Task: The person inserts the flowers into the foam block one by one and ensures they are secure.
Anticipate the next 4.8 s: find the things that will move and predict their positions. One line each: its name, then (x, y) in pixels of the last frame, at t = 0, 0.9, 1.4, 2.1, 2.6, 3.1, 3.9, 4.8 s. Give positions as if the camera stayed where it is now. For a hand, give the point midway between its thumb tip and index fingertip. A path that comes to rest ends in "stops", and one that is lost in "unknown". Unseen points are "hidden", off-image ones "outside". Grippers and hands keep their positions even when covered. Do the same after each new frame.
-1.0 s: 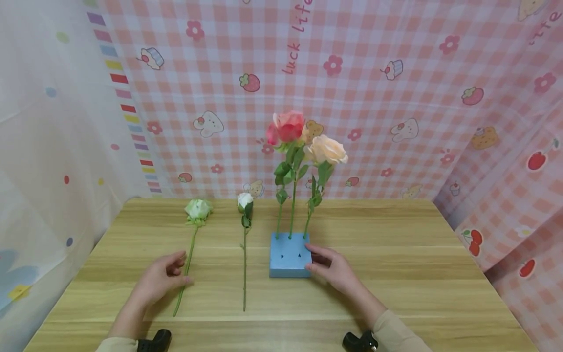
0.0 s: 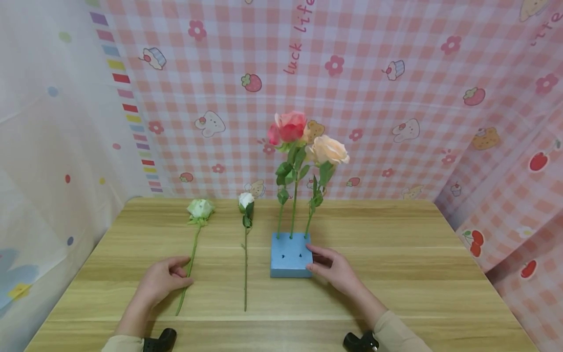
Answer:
pale green rose: (195, 242) (199, 240) (206, 234) (211, 208) (236, 200) (260, 197) (300, 199) (315, 206)
left hand: (196, 266) (194, 266) (200, 262) (217, 243) (240, 237) (264, 232) (296, 227) (306, 232)

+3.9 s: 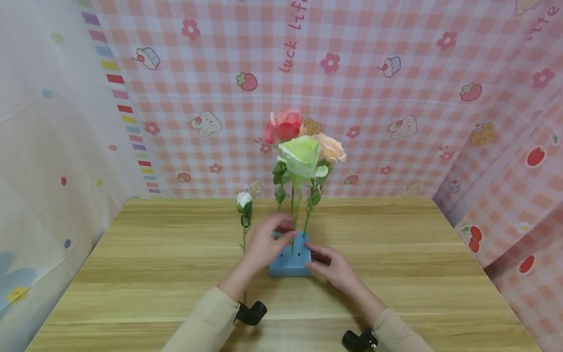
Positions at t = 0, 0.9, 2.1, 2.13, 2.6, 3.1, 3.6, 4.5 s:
pale green rose: (297, 198) (312, 205) stops
left hand: (294, 226) (304, 231) (302, 238) (302, 238) (300, 245) (281, 246) (251, 253) (246, 263)

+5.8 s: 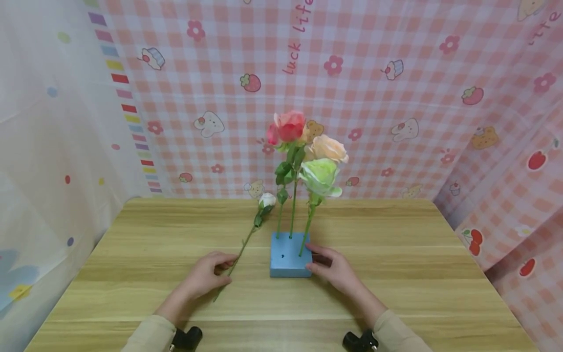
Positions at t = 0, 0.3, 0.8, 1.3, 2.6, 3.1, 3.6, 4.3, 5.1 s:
white rose with dark leaves: (248, 239) (247, 238) (245, 238) (252, 239) (231, 209) (232, 200) (244, 190) (273, 194) (287, 206)
left hand: (235, 264) (231, 264) (230, 264) (230, 264) (234, 250) (244, 241) (258, 234) (279, 234) (284, 240)

